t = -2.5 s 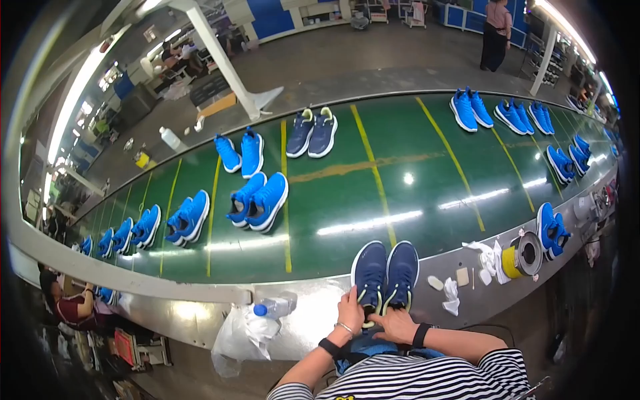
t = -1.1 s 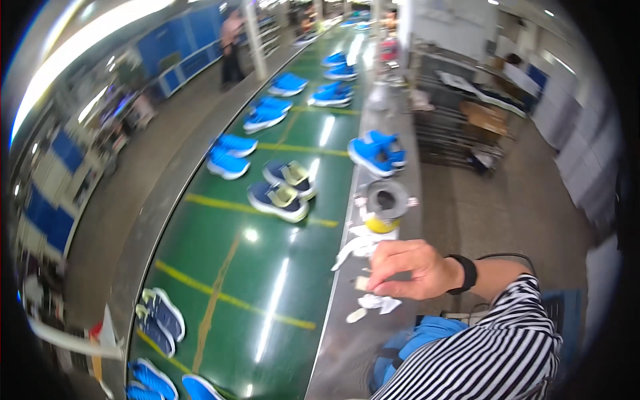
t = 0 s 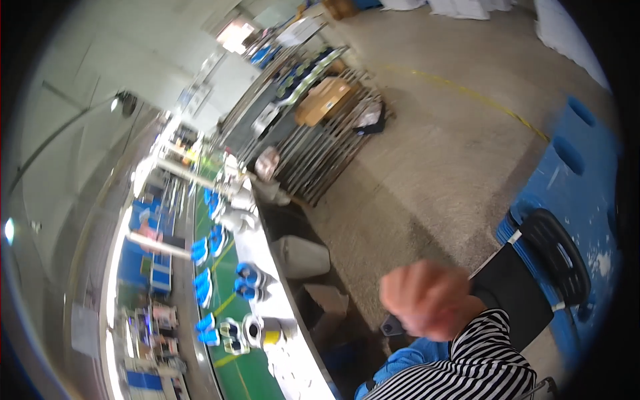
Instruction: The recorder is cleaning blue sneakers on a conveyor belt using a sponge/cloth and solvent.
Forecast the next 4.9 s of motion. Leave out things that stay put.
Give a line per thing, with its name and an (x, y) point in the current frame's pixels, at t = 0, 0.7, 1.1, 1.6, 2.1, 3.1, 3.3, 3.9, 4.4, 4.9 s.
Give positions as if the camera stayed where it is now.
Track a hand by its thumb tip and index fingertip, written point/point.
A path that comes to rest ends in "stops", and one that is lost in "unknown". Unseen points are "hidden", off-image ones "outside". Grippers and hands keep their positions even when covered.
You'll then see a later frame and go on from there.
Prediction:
beige sponge block: (286, 375) (286, 375) (286, 375) (286, 375) (286, 375) outside outside outside outside outside
left hand: (266, 379)/(256, 382) outside outside outside outside outside stops
right hand: (426, 345)/(414, 328) outside outside outside (293, 366)/(293, 361) outside outside outside outside outside

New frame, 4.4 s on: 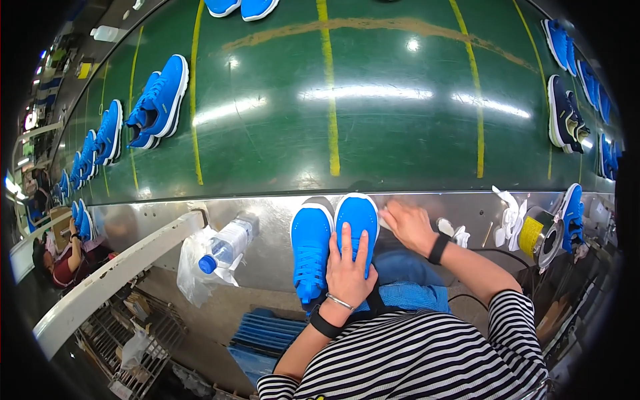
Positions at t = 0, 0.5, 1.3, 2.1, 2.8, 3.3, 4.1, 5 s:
beige sponge block: (385, 216) (356, 189) (374, 210) (383, 210) (472, 212) (372, 198) (371, 200) (401, 215)
right hand: (382, 213)/(391, 213) (356, 191)/(366, 190) (370, 206)/(379, 205) (385, 205)/(394, 204) (476, 213)/(480, 208) (378, 202)/(384, 201) (376, 200)/(381, 202) (410, 221)/(411, 217)

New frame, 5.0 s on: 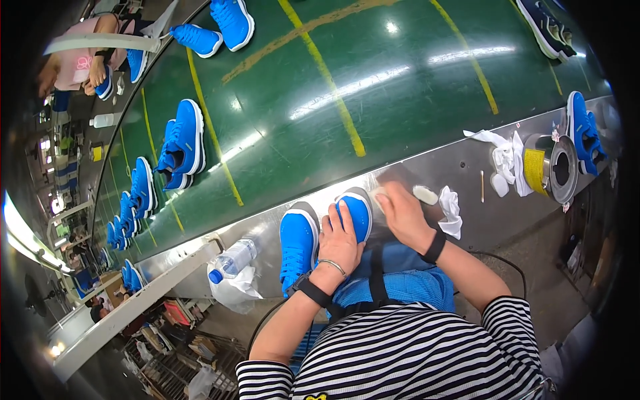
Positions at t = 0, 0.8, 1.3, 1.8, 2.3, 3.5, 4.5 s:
bright blue sneaker (right foot): (351, 229) (351, 229) (351, 228) (347, 227) (343, 234) (333, 242) (355, 222)
beige sponge block: (378, 195) (361, 198) (362, 204) (354, 199) (468, 182) stops
small white cloth: (450, 212) (450, 212) (450, 212) (450, 212) (450, 212) (555, 175) (355, 198)
right hand: (380, 197)/(382, 193) (363, 216)/(369, 198) (368, 216)/(366, 208) (362, 211)/(356, 203) (459, 193)/(467, 185) (560, 169)/(560, 164) (368, 200)/(365, 196)

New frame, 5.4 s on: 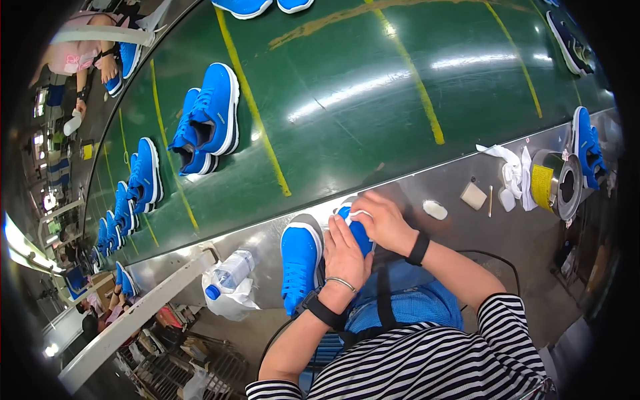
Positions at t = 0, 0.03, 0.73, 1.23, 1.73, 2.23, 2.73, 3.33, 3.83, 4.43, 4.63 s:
bright blue sneaker (left foot): (300, 265) (300, 265) (300, 265) (300, 265) (300, 265) (303, 261) (316, 246) (324, 241) (321, 241) (306, 256) (306, 258)
bright blue sneaker (right foot): (354, 238) (353, 239) (348, 246) (350, 248) (338, 242) (346, 254) (365, 245) (381, 229) (392, 233) (378, 251) (376, 251)
small white cloth: (354, 214) (352, 215) (355, 203) (388, 255) (368, 270) (454, 214) stops
left hand: (367, 257)/(336, 220) (367, 256)/(334, 220) (360, 251)/(325, 217) (362, 251)/(325, 216) (357, 269)/(310, 234) (295, 296)/(278, 266) (313, 271)/(317, 258) (324, 268)/(327, 250) (317, 265)/(310, 242) (303, 275)/(275, 255) (301, 278)/(275, 258)
right hand: (360, 218)/(357, 214) (357, 216)/(354, 212) (364, 204)/(361, 201) (392, 249)/(390, 245) (379, 261)/(378, 257) (390, 275)/(401, 234) (382, 250)/(372, 235) (399, 240)/(388, 230) (412, 242)/(404, 219) (404, 263)/(406, 231) (406, 263)/(408, 231)

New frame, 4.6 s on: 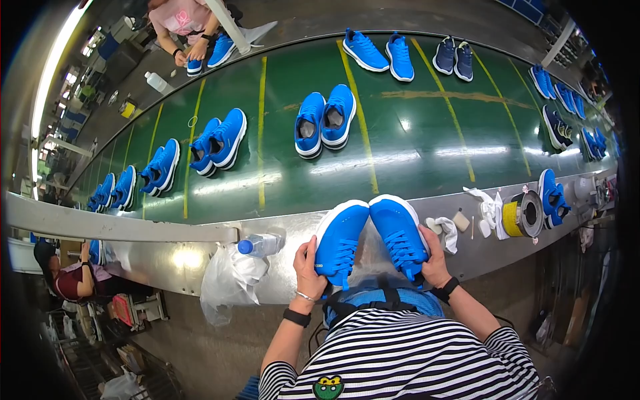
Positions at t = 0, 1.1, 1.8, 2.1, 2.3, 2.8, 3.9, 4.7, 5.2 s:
bright blue sneaker (left foot): (339, 243) (339, 242) (345, 242) (344, 249) (345, 250) (340, 250) (336, 245) (323, 251) (374, 278)
bright blue sneaker (right foot): (399, 236) (387, 229) (377, 231) (378, 235) (384, 237) (385, 239) (386, 231) (413, 226) (413, 226)
left hand: (324, 268)/(315, 236) (337, 276)/(311, 249) (351, 275)/(322, 248) (337, 261)/(321, 248) (331, 255)/(325, 246) (316, 254)/(323, 253) (307, 241)/(321, 250) (293, 244)/(308, 247) (360, 256)/(363, 272)
right hand: (415, 257)/(420, 227) (404, 259)/(408, 227) (389, 267)/(399, 230) (395, 247)/(402, 224) (399, 237)/(394, 227) (406, 238)/(390, 237) (407, 229)/(393, 233) (436, 237)/(440, 227) (466, 223)/(463, 216)

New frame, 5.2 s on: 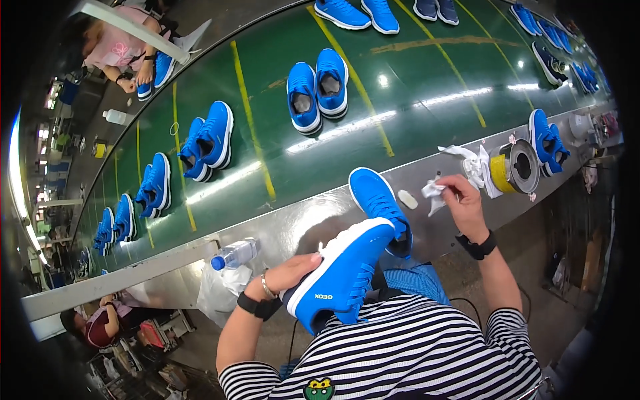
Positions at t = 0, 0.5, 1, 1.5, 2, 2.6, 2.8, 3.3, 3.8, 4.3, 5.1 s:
bright blue sneaker (left foot): (342, 273) (357, 314) (359, 316) (360, 314) (363, 307) (363, 318) (364, 313) (355, 314) (339, 266) (346, 279) (350, 285)
small white cloth: (434, 194) (367, 285) (380, 284) (402, 274) (409, 268) (386, 285) (410, 274) (376, 283) (356, 220) (323, 258) (326, 264)
left hand: (320, 255)/(333, 266) (366, 290)/(370, 280) (368, 293)/(374, 279) (370, 292)/(376, 277) (365, 285)/(373, 273) (372, 295)/(381, 278) (370, 293)/(379, 275) (363, 287)/(371, 276) (314, 257)/(323, 247) (322, 269)/(331, 261) (327, 274)/(336, 266)
right hand: (441, 193)/(436, 186) (383, 283)/(377, 281) (404, 286)/(397, 284) (410, 282)/(404, 281) (416, 263)/(413, 256) (399, 285)/(397, 280) (416, 278)/(415, 272) (388, 293)/(384, 291) (369, 223)/(362, 217) (336, 255)/(331, 255) (334, 260)/(327, 255)

